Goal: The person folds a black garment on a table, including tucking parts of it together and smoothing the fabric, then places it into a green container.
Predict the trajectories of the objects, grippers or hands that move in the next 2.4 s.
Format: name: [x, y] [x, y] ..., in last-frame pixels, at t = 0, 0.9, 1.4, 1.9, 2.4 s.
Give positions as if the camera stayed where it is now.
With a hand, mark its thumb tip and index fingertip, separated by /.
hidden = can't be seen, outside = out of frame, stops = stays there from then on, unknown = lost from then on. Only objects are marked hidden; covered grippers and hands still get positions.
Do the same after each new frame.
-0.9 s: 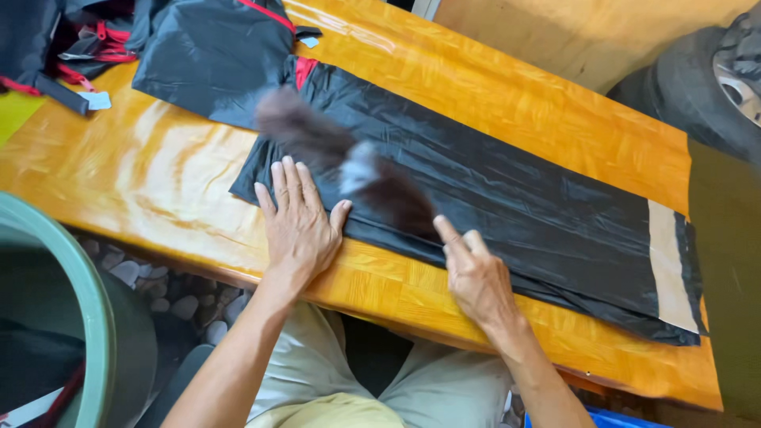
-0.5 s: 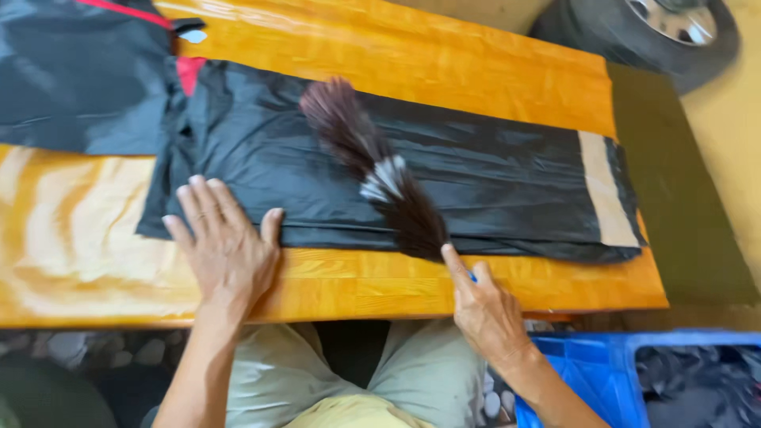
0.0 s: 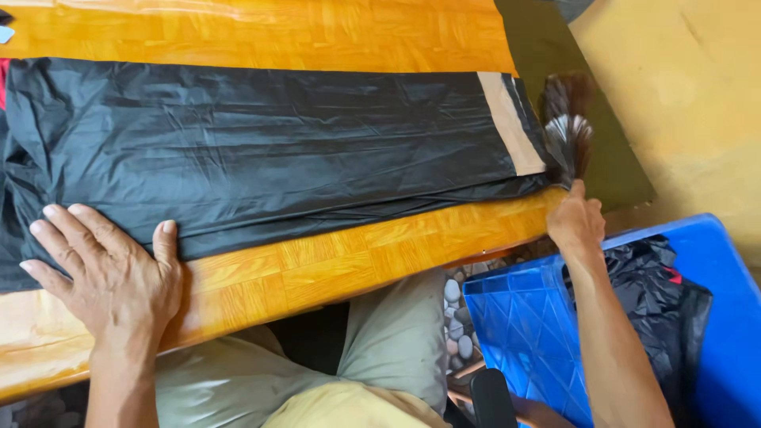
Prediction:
brown feather duster with blue handle: [568, 133] [538, 84] stops
black rain pants with reflective stripe: [268, 155] [271, 147] [264, 131] [276, 85] [261, 96]
left hand: [169, 221]/[73, 205] [209, 237]/[34, 205] [184, 248]/[11, 227] [78, 206]/[8, 229] [44, 237]/outside
right hand: [564, 208]/[576, 189] [371, 167]/[349, 156] [405, 42]/[382, 51] outside outside

